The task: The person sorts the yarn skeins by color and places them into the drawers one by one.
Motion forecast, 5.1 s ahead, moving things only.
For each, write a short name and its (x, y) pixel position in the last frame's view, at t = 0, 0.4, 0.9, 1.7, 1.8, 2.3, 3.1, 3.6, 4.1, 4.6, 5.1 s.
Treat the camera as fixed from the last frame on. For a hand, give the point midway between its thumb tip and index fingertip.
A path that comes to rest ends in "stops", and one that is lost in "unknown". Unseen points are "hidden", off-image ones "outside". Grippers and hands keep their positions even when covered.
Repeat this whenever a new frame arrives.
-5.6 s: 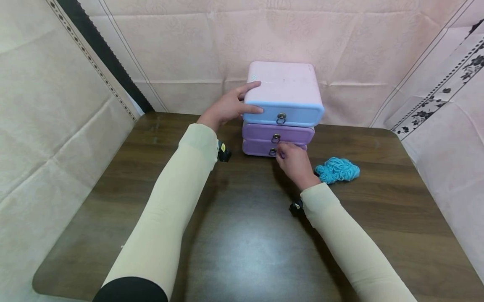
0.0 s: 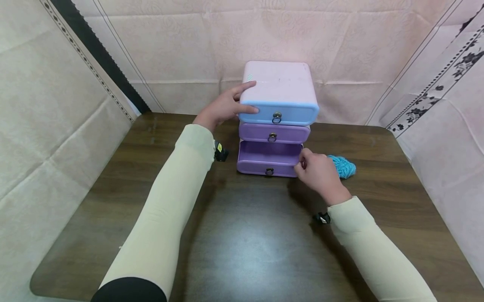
small turquoise yarn skein: (320, 171) (320, 170) (319, 168) (319, 169) (319, 169) (317, 169) (313, 171) (314, 170) (313, 159) (310, 156) (304, 153)
right hand: (299, 164) (308, 164) (315, 166) (316, 168) (317, 168) (316, 169) (310, 171) (310, 169) (310, 159) (305, 154) (299, 153)

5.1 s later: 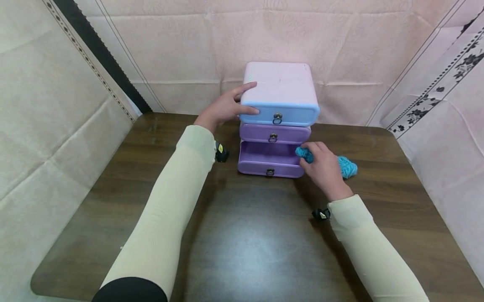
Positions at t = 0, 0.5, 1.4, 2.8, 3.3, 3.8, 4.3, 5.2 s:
small turquoise yarn skein: (305, 154) (299, 153) (272, 158) stops
large turquoise yarn skein: (345, 167) (345, 167) (345, 167) (345, 167) (345, 167) (334, 161) (333, 164) (327, 164)
right hand: (300, 154) (294, 152) (294, 154) (314, 154) (321, 155) (326, 159) (330, 164) (327, 165)

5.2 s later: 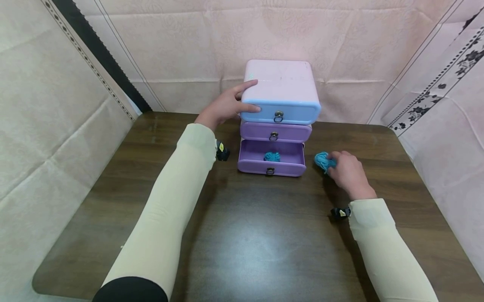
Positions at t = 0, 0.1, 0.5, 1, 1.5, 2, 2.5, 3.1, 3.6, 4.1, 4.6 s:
large turquoise yarn skein: (327, 162) (326, 160) (321, 154) (312, 153) (302, 152) (293, 152) (287, 152) (283, 152) stops
right hand: (327, 163) (326, 161) (323, 155) (317, 153) (305, 154) (297, 152) (291, 152) (287, 152) (288, 153) (285, 156) (277, 162)

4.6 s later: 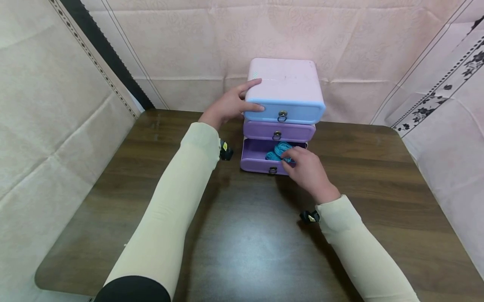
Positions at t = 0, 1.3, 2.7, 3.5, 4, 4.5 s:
purple bottom drawer with ring pull: (274, 159) (274, 159) (274, 158) (275, 152) (276, 150) (275, 148)
right hand: (280, 161) (269, 175) (270, 174) (273, 165) (274, 160) (274, 157)

